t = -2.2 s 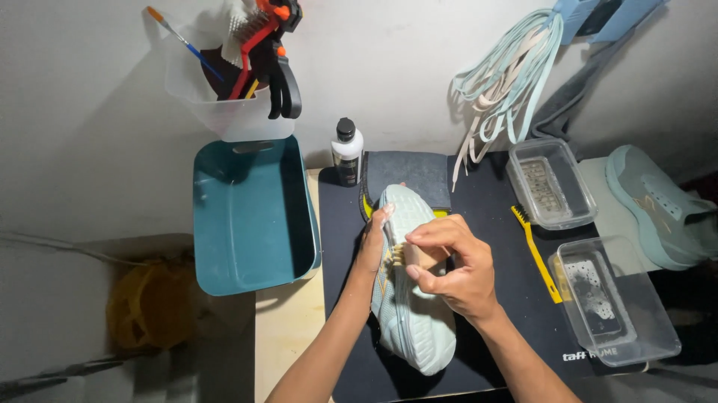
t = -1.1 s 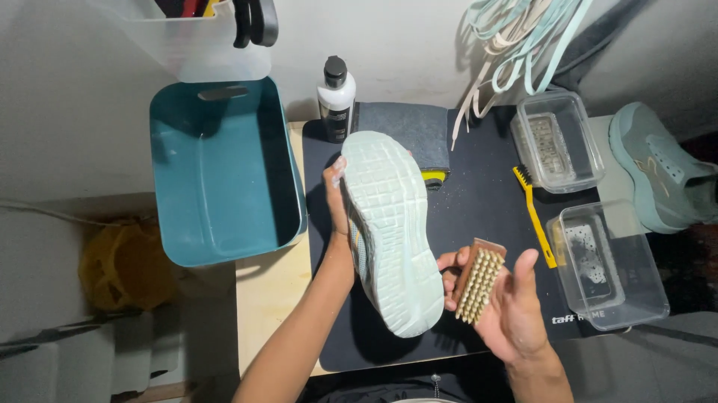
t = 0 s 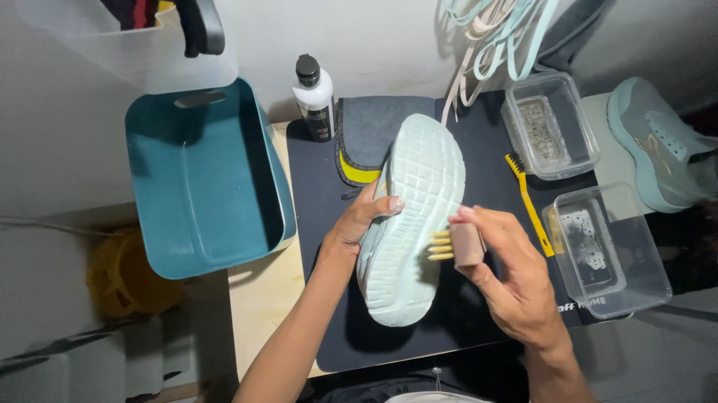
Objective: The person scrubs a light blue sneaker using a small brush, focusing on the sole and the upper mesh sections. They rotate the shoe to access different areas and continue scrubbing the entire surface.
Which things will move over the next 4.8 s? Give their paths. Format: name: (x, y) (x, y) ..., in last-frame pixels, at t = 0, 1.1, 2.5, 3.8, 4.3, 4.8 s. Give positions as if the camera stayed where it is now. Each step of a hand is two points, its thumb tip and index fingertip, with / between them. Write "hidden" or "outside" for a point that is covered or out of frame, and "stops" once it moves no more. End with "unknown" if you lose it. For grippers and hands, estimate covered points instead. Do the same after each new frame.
wooden scrub brush: (458, 243) (373, 325) (411, 195) (376, 322) (400, 281) (426, 209)
left hand: (401, 202)/(414, 167) (403, 196)/(409, 196) (409, 187)/(416, 182) (402, 185)/(412, 173) (410, 188)/(414, 171) (416, 188)/(417, 170)
right hand: (469, 263)/(462, 213) (351, 352)/(348, 339) (400, 201)/(401, 179) (355, 366)/(348, 356) (379, 314)/(380, 291) (409, 230)/(416, 206)

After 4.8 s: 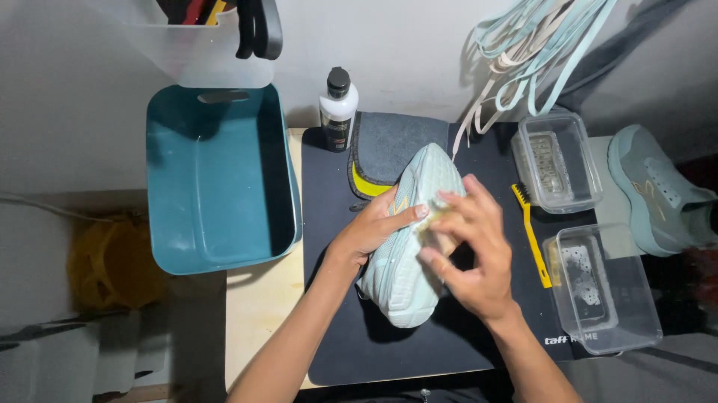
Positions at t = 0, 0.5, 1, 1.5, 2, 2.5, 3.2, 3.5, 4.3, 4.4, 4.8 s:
light blue sneaker: (412, 237) (409, 239) (412, 237) (411, 237) (420, 238) (415, 254) (391, 282) (395, 288) (392, 284) (392, 284) (387, 282)
wooden scrub brush: (442, 228) (450, 220) (464, 227) (451, 242) (471, 212) (469, 222) (471, 203) (472, 208) (457, 194) (457, 195) (449, 192)
left hand: (431, 207)/(431, 190) (425, 208)/(430, 198) (412, 205)/(422, 197) (427, 206)/(431, 201) (429, 213)/(433, 189) (426, 220)/(423, 183) (427, 221)/(424, 190) (433, 229)/(426, 198) (428, 211)/(433, 184) (428, 209)/(434, 183) (418, 202)/(428, 191)
right hand: (422, 247)/(432, 224) (425, 244)/(439, 223) (438, 253)/(450, 241) (426, 262)/(428, 251) (461, 215)/(468, 200) (480, 233)/(478, 201) (482, 222)/(477, 183) (497, 222)/(470, 181) (473, 204)/(461, 169) (473, 203)/(457, 167) (452, 204)/(449, 161)

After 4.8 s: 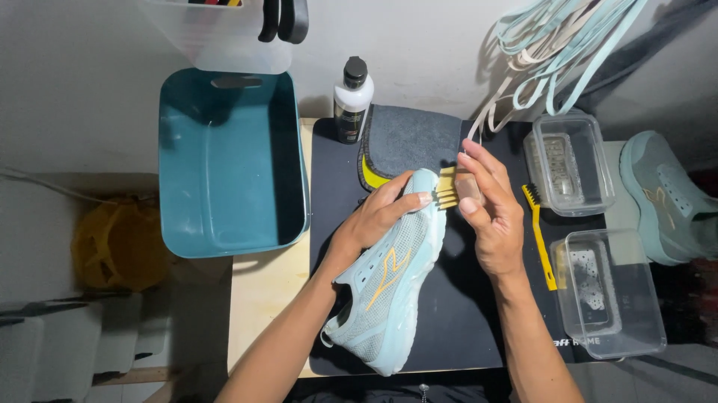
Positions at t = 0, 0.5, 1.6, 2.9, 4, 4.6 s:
wooden scrub brush: (460, 187) (438, 248) (388, 353) (383, 361) (433, 258) (431, 247)
left hand: (427, 196)/(437, 186) (427, 195)/(437, 175) (432, 209)/(430, 182) (427, 204)/(432, 182) (417, 191)/(424, 168) (424, 196)/(433, 171)
right hand: (462, 199)/(461, 156) (420, 285)/(429, 257) outside/(372, 378) outside/(364, 389) (412, 296)/(424, 279) (396, 275)/(406, 261)

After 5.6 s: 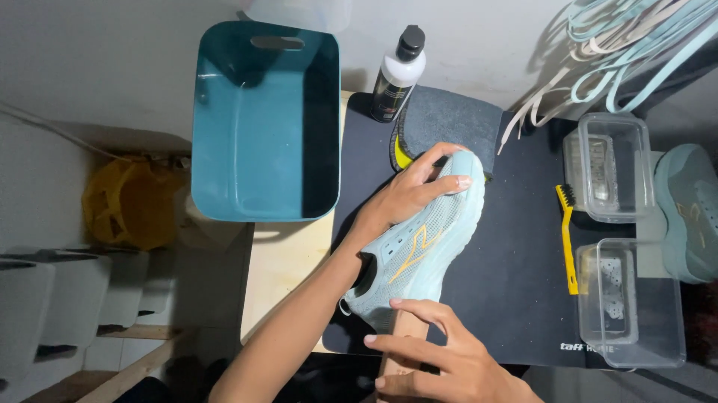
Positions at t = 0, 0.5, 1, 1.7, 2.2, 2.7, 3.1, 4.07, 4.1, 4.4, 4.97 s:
wooden scrub brush: (404, 349) (436, 291) (475, 240) (471, 229) (460, 255) (416, 350) (430, 311) (450, 302) (448, 310) (456, 280) (482, 151)
left hand: (464, 182)/(470, 160) (461, 176)/(466, 153) (462, 174)/(467, 152) (465, 176)/(473, 151) (461, 170)/(468, 153) (458, 168)/(465, 155) (458, 168)/(462, 153) (452, 170)/(458, 158) (451, 170)/(457, 158) (456, 168)/(462, 160) (460, 166)/(468, 146)
right hand: (391, 398)/(376, 375) (406, 325)/(416, 308) (439, 268)/(459, 256) (429, 250)/(441, 243) (433, 288)/(444, 272) (405, 400)/(395, 375) (410, 362)/(416, 336) (421, 337)/(440, 319) (421, 348)/(440, 329) (425, 324)/(436, 299) (465, 150)/(481, 129)

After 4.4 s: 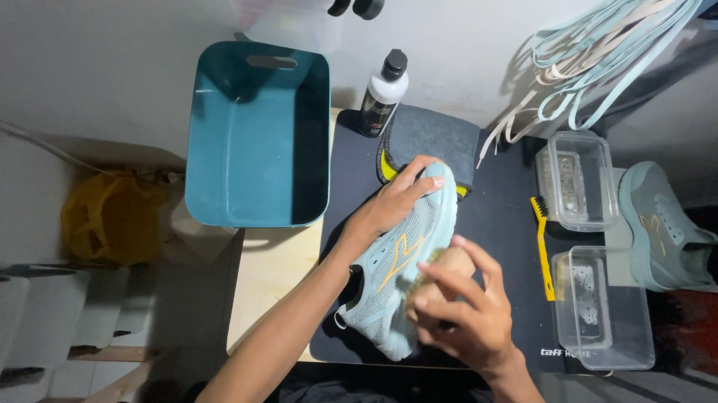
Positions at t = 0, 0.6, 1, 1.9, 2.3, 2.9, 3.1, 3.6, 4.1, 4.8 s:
light blue sneaker: (399, 263) (402, 265) (407, 269) (415, 272) (409, 272) (406, 271) (406, 269) (401, 270) (401, 274) (403, 267)
wooden scrub brush: (440, 282) (461, 163) (495, 164) (473, 158) (479, 186) (489, 167) (495, 159) (441, 316) (456, 248) (420, 351)
left hand: (438, 178)/(444, 172) (441, 177)/(450, 160) (457, 236)/(453, 177) (463, 238)/(460, 179) (456, 239)/(457, 186) (444, 195)/(457, 180) (446, 192)/(457, 185) (444, 187)/(452, 186) (449, 186)/(460, 187) (445, 184)/(454, 183)
right hand: (412, 325)/(421, 301) (446, 162)/(460, 143) (500, 162)/(511, 145) (450, 163)/(463, 147) (457, 215)/(465, 189) (452, 194)/(465, 171) (457, 180)/(474, 159) (418, 359)/(419, 341) (422, 277)/(431, 264) (415, 399)/(418, 402)

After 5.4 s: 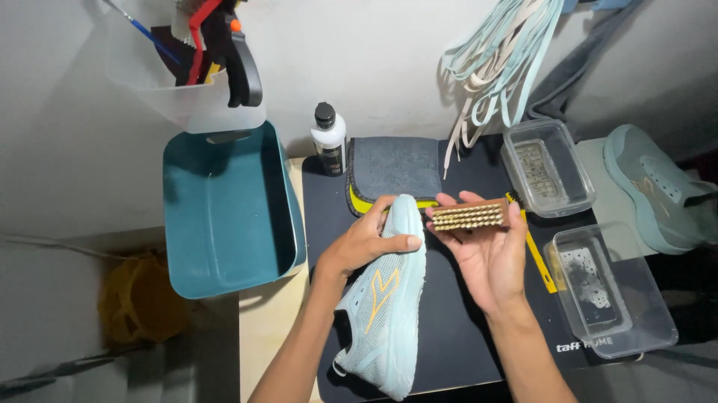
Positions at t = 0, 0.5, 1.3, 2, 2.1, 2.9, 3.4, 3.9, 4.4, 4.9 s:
light blue sneaker: (386, 299) (394, 296) (410, 269) (418, 276) (417, 276) (396, 269) (398, 269) (398, 267) (399, 270) (406, 268)
wooden scrub brush: (469, 215) (466, 223) (486, 249) (482, 252) (484, 250) (413, 264) (426, 248) (424, 255) (423, 238) (428, 198)
left hand: (419, 246)/(408, 204) (438, 271)/(407, 181) (398, 209)/(404, 179) (422, 220)/(418, 178) (425, 223)/(423, 177) (413, 216)/(419, 178) stops
right hand: (516, 203)/(464, 199) (510, 206)/(455, 202) (529, 227)/(459, 226) (530, 237)/(469, 230) (536, 268)/(482, 233) (383, 299)/(390, 285) (399, 284)/(403, 269) (398, 302)/(398, 278) (397, 274)/(398, 261) (412, 209)/(418, 193)

